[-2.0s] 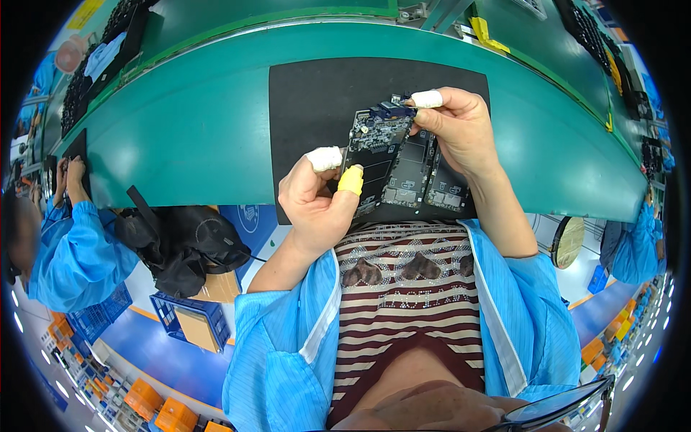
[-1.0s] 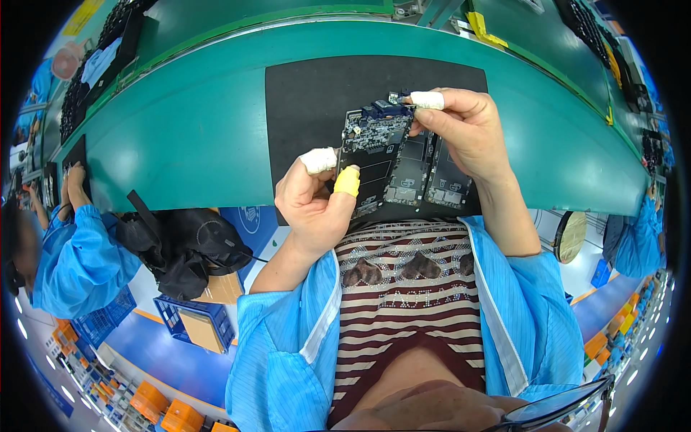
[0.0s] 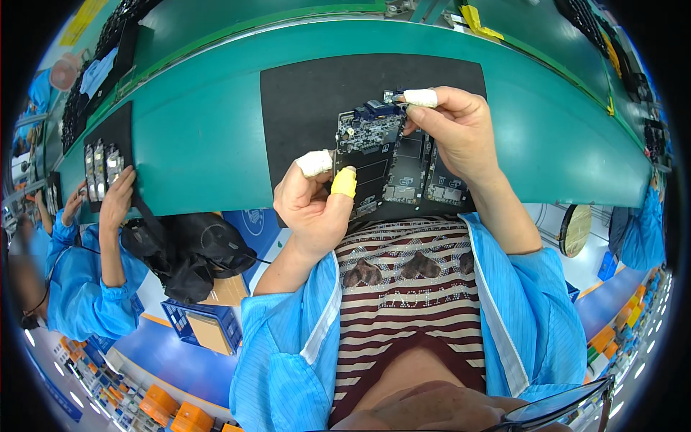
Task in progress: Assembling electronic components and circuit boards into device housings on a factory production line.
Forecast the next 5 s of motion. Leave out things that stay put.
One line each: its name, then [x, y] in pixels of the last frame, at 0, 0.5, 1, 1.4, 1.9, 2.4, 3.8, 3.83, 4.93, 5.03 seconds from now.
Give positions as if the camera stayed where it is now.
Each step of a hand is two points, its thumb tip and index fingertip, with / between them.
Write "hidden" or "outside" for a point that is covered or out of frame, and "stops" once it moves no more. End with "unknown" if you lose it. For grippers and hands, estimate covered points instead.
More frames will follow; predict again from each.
right hand: [412, 111]/[401, 99] [406, 110]/[396, 99] [404, 110]/[395, 100] [398, 111]/[392, 102] [401, 111]/[392, 101] [406, 109]/[396, 101] [402, 108]/[390, 98] [403, 108]/[391, 98] [401, 103]/[392, 99] [401, 102]/[393, 100]

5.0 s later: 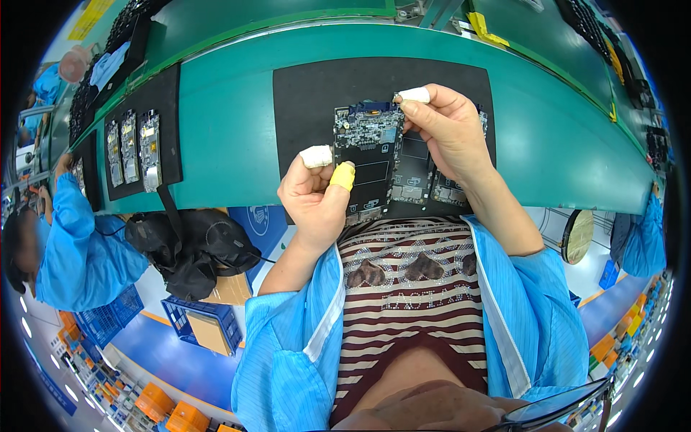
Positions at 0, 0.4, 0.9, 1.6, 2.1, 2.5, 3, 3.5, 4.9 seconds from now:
black circuit board: [364, 159] [369, 158] [373, 158] [376, 157] [379, 155] [378, 152] [379, 154] [379, 154] [363, 157]
left hand: [347, 167]/[337, 152] [350, 168]/[338, 152] [354, 171]/[342, 155] [359, 170]/[346, 158] [361, 167]/[350, 155] [362, 166]/[351, 152] [361, 168]/[350, 154] [361, 168]/[350, 154] [348, 163]/[337, 150]

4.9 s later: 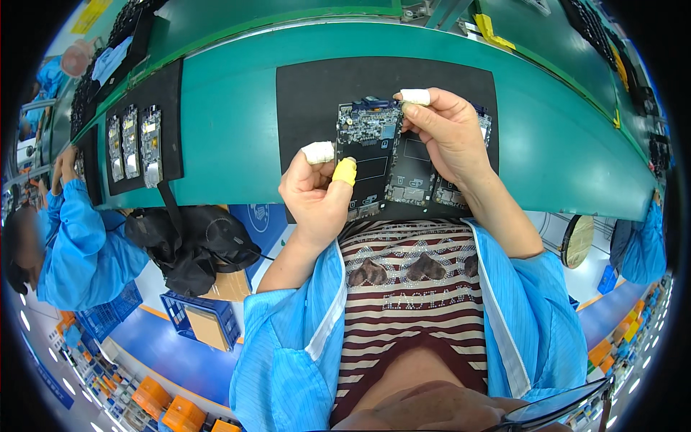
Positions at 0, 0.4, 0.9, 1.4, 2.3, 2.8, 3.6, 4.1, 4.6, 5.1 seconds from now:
black circuit board: [365, 157] [361, 153] [329, 141] [356, 126] [356, 126] hidden hidden hidden hidden hidden
black foam mat: [387, 138] [387, 138] [387, 138] [406, 128] [502, 130] hidden hidden [359, 58] stops
black foam mat: [144, 132] [144, 132] [144, 132] [144, 132] [144, 132] [144, 132] [132, 130] [189, 105] [208, 102] [208, 102]
black circuit board: [151, 145] [151, 145] [151, 145] [151, 145] [151, 145] [151, 145] [151, 145] [151, 145] [157, 100] [181, 109]
left hand: [349, 163]/[338, 150] [347, 158]/[338, 146] [298, 147]/[283, 132] [313, 156]/[301, 124] [273, 135]/[290, 119] [185, 111]/[172, 103] [200, 104]/[186, 104] [243, 115]/[222, 88] [194, 107]/[195, 104] [210, 114]/[216, 105]
right hand: [409, 109]/[399, 97] [409, 106]/[397, 96] [519, 130]/[515, 106] [494, 151]/[508, 130] [465, 142]/[469, 132] [576, 159]/[586, 152] [384, 46]/[391, 26] [264, 62]/[266, 41] [225, 74]/[223, 66] [226, 84]/[222, 90]

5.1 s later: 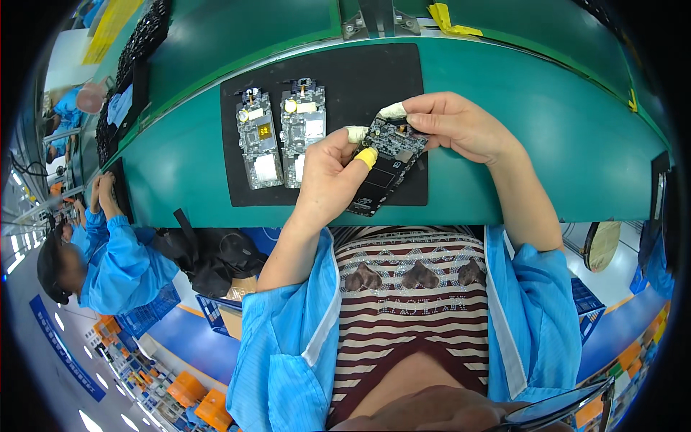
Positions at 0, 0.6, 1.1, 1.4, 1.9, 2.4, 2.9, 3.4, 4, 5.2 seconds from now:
black circuit board: [385, 162] [385, 163] [386, 161] [387, 159] [389, 159] [390, 158] [391, 160] [389, 152] [383, 99] [383, 99]
black circuit board: [302, 130] [302, 130] [302, 130] [302, 130] [302, 130] [302, 130] [302, 130] [302, 130] [306, 122] [375, 178]
left hand: [373, 155]/[380, 140] [371, 149]/[376, 137] [373, 147]/[377, 137] [375, 148]/[377, 140] [375, 143]/[375, 144] [375, 144]/[373, 149] [374, 147]/[372, 154] [378, 128]/[381, 124] [346, 124]/[322, 117] [365, 165]/[375, 146]
right hand: [409, 112]/[387, 116] [414, 114]/[392, 106] [412, 115]/[390, 102] [409, 118]/[389, 105] [413, 129]/[405, 126] [408, 123]/[395, 120] [414, 130]/[405, 128] [421, 93]/[408, 66] [439, 71]/[435, 45] [409, 118]/[387, 118]

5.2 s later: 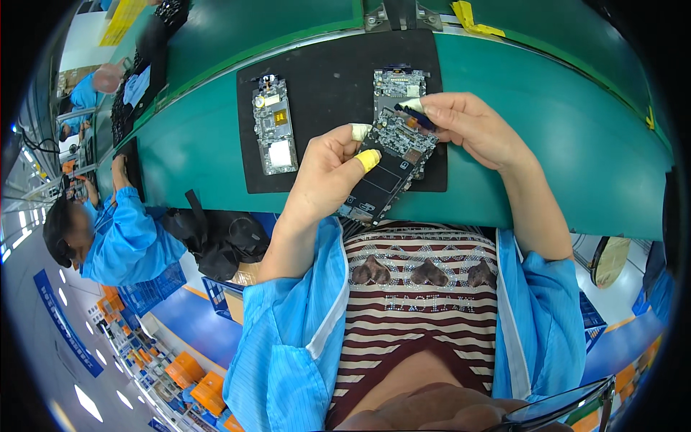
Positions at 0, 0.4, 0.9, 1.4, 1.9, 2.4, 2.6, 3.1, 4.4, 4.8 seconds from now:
black circuit board: [387, 168] [388, 166] [392, 165] [395, 161] [395, 157] [394, 157] [392, 158] [387, 165] [336, 116] [336, 116]
black circuit board: [274, 125] [274, 125] [274, 125] [274, 125] [274, 125] [274, 125] [274, 125] [274, 125] [265, 113] [327, 155]
left hand: [378, 155]/[388, 137] [374, 154]/[386, 138] [375, 157]/[387, 140] [379, 153]/[380, 150] [380, 145]/[381, 143] [379, 143]/[384, 137] [381, 141]/[387, 136] [375, 142]/[376, 145] [278, 120]/[269, 121] [309, 141]/[318, 120]
right hand: [424, 111]/[403, 110] [424, 112]/[399, 103] [427, 113]/[404, 106] [426, 114]/[402, 105] [426, 109]/[402, 98] [423, 110]/[401, 99] [424, 112]/[404, 104] [419, 127]/[401, 115] [437, 84]/[425, 62] [433, 96]/[407, 83]

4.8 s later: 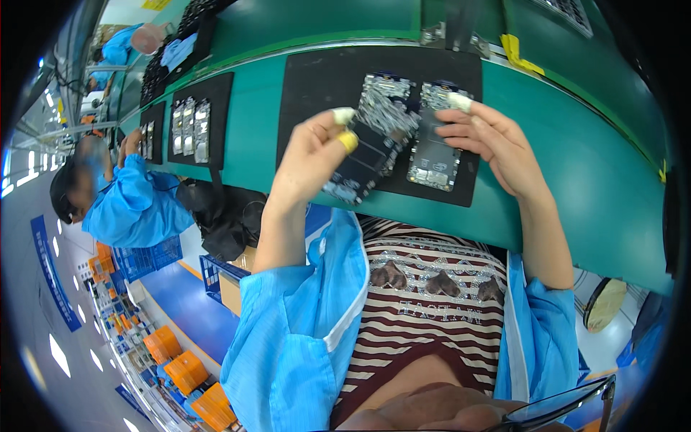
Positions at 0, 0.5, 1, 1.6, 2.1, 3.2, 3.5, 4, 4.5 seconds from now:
black circuit board: [370, 151] [424, 178] [421, 174] [424, 170] [417, 177] [409, 191] [412, 178] [411, 180] [410, 172]
left hand: [351, 136]/[363, 118] [404, 170]/[419, 154] [400, 165]/[411, 153] [407, 161]/[403, 164] [396, 167]/[390, 172] [393, 177]/[395, 173] [389, 164]/[400, 148] [389, 166]/[399, 152] [388, 160]/[394, 148]
right hand: [476, 118]/[452, 101] [460, 135]/[436, 129] [458, 139]/[435, 122] [454, 143]/[436, 119] [451, 152]/[434, 141] [444, 168]/[427, 158] [446, 152]/[428, 134] [444, 169]/[429, 154] [442, 154]/[428, 142]

